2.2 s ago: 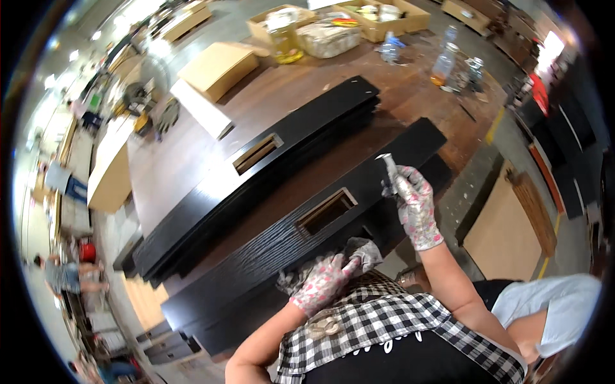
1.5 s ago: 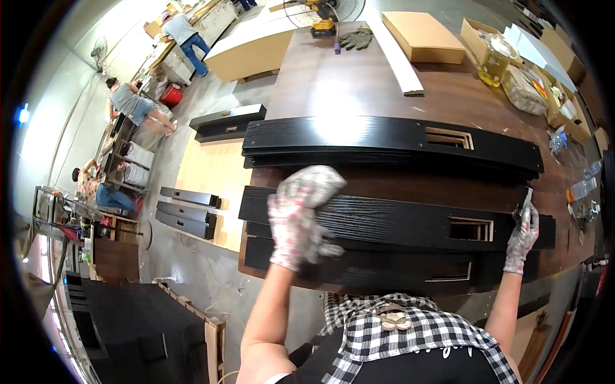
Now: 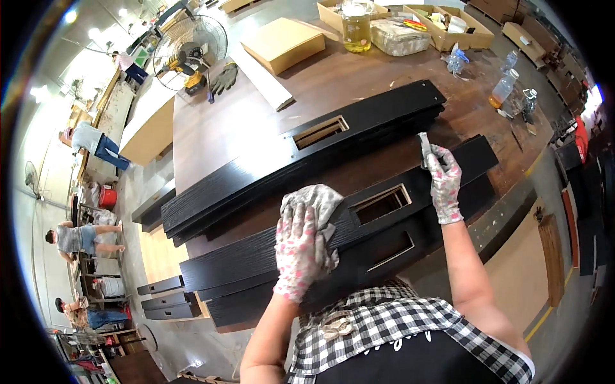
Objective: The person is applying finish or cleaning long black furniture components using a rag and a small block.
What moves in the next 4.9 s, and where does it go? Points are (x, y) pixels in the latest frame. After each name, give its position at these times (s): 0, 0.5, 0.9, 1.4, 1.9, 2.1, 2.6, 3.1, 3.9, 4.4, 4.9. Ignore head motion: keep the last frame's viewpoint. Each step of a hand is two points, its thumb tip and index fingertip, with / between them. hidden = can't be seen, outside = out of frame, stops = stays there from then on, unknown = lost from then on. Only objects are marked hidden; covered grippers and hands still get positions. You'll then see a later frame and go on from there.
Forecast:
grey crumpled rag: (319, 206) (376, 187) (249, 196) (456, 184) (473, 157) (442, 127) (390, 195) (416, 195) (426, 189) (411, 200) (431, 237)
small grey sanding block: (425, 146) (425, 146) (351, 190) hidden hidden hidden (488, 176) (480, 139) (503, 178) (501, 164) (499, 162)
long black slotted panel: (325, 228) (325, 228) (325, 228) (325, 228) (325, 228) (325, 228) (325, 228) (319, 218) (344, 187) (325, 210) (314, 223)
left hand: (316, 238)/(304, 209) (361, 214)/(365, 188) (226, 199)/(225, 183) (418, 211)/(440, 190) (484, 143)/(481, 138) (446, 106)/(442, 103) (367, 164)/(368, 151) (404, 213)/(409, 170) (414, 205)/(417, 163) (396, 180)/(400, 169) (403, 222)/(411, 209)
right hand: (428, 156)/(427, 147) (428, 157)/(429, 148) (359, 204)/(360, 191) (273, 266)/(273, 253) (274, 271)/(276, 262) (271, 269)/(273, 260) (485, 187)/(486, 179) (481, 143)/(481, 140) (501, 175)/(501, 175) (500, 169)/(504, 167) (493, 170)/(498, 165)

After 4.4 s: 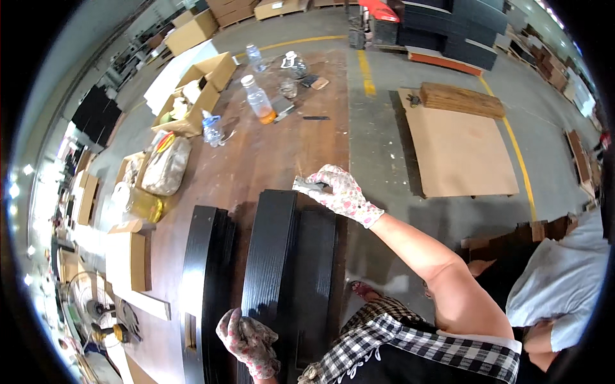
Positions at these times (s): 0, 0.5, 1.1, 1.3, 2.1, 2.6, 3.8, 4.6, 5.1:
grey crumpled rag: (259, 336) (293, 353) (309, 359) (312, 363) outside outside outside outside outside
small grey sanding block: (307, 185) (296, 199) (294, 224) (275, 300) outside outside outside outside outside
long black slotted panel: (257, 350) (259, 365) (260, 363) (262, 367) (267, 352) (267, 354) (257, 377) (267, 374) (263, 352)
left hand: (246, 321)/(240, 312) (277, 344)/(270, 334) (289, 353)/(283, 343) (295, 356)/(288, 348) outside outside outside outside outside
right hand: (309, 191)/(312, 181) (299, 211)/(297, 202) (297, 237)/(292, 228) (287, 306)/(279, 298) outside outside outside outside outside

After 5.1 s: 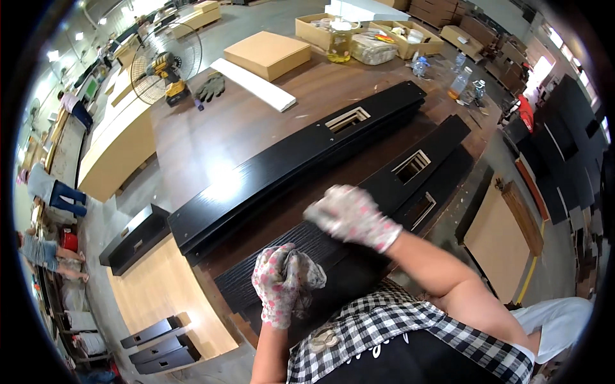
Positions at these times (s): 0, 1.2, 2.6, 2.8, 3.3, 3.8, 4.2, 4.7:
grey crumpled rag: (306, 275) (345, 230) (399, 160) (415, 165) (432, 143) (463, 139) (436, 100) (406, 204)
small grey sanding block: (313, 213) (458, 116) (439, 119) (439, 117) hidden hidden hidden (426, 152)
long black slotted panel: (367, 197) (371, 198) (367, 203) (373, 193) (377, 194) (379, 182) (373, 194) (398, 182)
left hand: (293, 258)/(290, 249) (327, 207)/(324, 205) (406, 180)/(398, 161) (400, 167)/(396, 157) (421, 144)/(430, 125) (458, 149)/(463, 134) (429, 85)/(426, 82) (401, 200)/(390, 178)
right hand: (319, 213)/(326, 212) (454, 112)/(459, 115) (440, 118)/(440, 116) (440, 120)/(440, 116) (355, 226)/(340, 218) (356, 237)/(344, 226) (361, 234)/(358, 225) (438, 158)/(429, 152)

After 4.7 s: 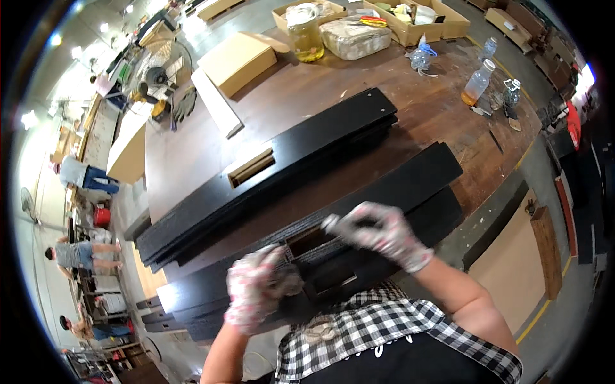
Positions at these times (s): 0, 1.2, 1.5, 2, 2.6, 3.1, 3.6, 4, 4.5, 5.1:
grey crumpled rag: (287, 281) (273, 253) (231, 287) (179, 297) (180, 311) (177, 313) (233, 284) (285, 276) (420, 210) (466, 118)
small grey sanding block: (332, 225) (376, 153) (392, 147) (397, 140) (401, 137) (392, 142) (386, 178) (468, 197) (501, 110) (501, 97)
long black slotted panel: (281, 257) (275, 263) (288, 263) (292, 253) (257, 270) (254, 270) (278, 260) stops
left hand: (286, 274)/(276, 249) (268, 251)/(262, 231) (224, 289)/(212, 274) (176, 302)/(169, 295) (187, 311)/(181, 308) (182, 308)/(177, 307) (226, 290)/(226, 281) (266, 279)/(270, 268) (403, 196)/(403, 196) (452, 111)/(440, 99)
right hand: (349, 235)/(343, 223) (381, 160)/(384, 149) (395, 155)/(396, 144) (402, 149)/(400, 138) (405, 147)/(403, 136) (398, 153)/(394, 141) (391, 194)/(394, 184) (466, 207)/(470, 201) (503, 111)/(506, 111) (480, 118)/(478, 96)

